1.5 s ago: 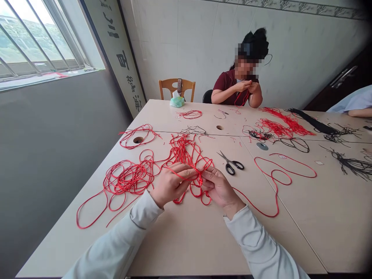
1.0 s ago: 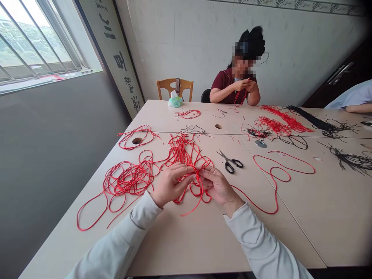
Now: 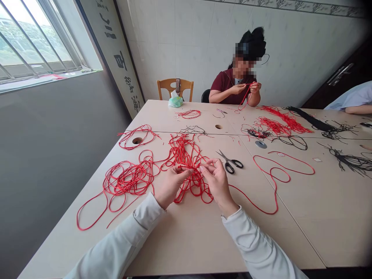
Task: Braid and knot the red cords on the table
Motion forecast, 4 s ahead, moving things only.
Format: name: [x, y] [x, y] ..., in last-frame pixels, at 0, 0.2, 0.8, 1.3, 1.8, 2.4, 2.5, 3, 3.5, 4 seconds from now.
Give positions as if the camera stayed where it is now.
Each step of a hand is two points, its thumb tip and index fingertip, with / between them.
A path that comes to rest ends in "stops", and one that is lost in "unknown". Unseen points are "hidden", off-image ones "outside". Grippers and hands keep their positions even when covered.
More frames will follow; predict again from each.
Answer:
knotted red cord: [195, 171] [194, 171] [193, 170] [194, 170] [195, 172] [196, 175] [197, 176] [194, 174] [192, 173] [199, 178]
left hand: [196, 170]/[191, 174] [195, 170]/[190, 173] [192, 172]/[191, 175] [194, 172]/[192, 174] [193, 171]/[191, 174] [195, 174]/[191, 179] [196, 175]/[195, 179] [192, 173]/[185, 179] [192, 172]/[185, 180] [202, 180]/[194, 188]
right hand: [201, 166]/[206, 164] [202, 166]/[201, 164] [197, 168]/[196, 170] [199, 166]/[198, 169] [200, 174]/[198, 175] [200, 175]/[197, 177] [199, 181]/[196, 184] [208, 162]/[205, 158] [195, 171]/[194, 172] [213, 158]/[213, 160]

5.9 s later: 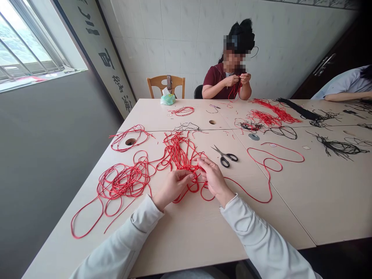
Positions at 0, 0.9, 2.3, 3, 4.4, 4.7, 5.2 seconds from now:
knotted red cord: [195, 172] [195, 169] [194, 168] [186, 164] [177, 168] [178, 168] [190, 174]
left hand: [194, 175]/[193, 181] [192, 170]/[193, 172] [192, 169]/[191, 176] [187, 163]/[185, 168] [177, 159]/[177, 162] [178, 158]/[178, 163] [192, 171]/[189, 179]
right hand: [197, 159]/[194, 161] [199, 159]/[198, 165] [200, 159]/[198, 166] [188, 164]/[186, 165] [173, 185]/[174, 181] [180, 186]/[180, 189] [193, 171]/[192, 174]

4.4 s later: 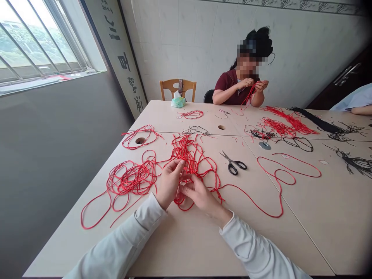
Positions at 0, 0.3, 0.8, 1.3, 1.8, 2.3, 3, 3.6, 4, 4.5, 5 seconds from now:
knotted red cord: [185, 170] [186, 171] [197, 178] [198, 178] [199, 184] [198, 179] [198, 174] [199, 175] [198, 175] stops
left hand: [185, 161]/[185, 164] [186, 161]/[186, 165] [200, 175]/[196, 182] [198, 178]/[195, 184] [197, 183]/[195, 186] [197, 179]/[192, 182] [196, 172]/[193, 173] [198, 176]/[198, 175] [199, 179]/[198, 173] [192, 168]/[189, 173] [197, 172]/[192, 175]
right hand: [180, 187]/[180, 183] [187, 189]/[186, 192] [201, 175]/[199, 178] [200, 174]/[201, 180] [201, 185]/[200, 184] [198, 178]/[198, 176] [201, 174]/[200, 175] [201, 175]/[206, 176] [200, 172]/[201, 175] [211, 164]/[209, 167] [198, 174]/[193, 171]

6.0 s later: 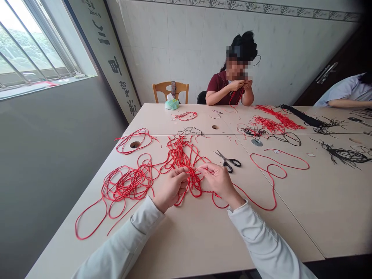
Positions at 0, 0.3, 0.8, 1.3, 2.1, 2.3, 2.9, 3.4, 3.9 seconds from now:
left hand: [193, 175]/[188, 175] [194, 173]/[189, 177] [195, 172]/[192, 175] [191, 169]/[187, 175] [190, 168]/[187, 173] [189, 168]/[182, 176] [195, 174]/[191, 178] [191, 170]/[188, 175] [192, 169]/[190, 173]
right hand: [199, 169]/[197, 172] [197, 170]/[196, 172] [199, 170]/[197, 174] [190, 180]/[190, 184] [189, 176]/[186, 177] [193, 174]/[192, 177] [195, 171]/[193, 173] [199, 170]/[198, 175] [194, 175]/[193, 175]

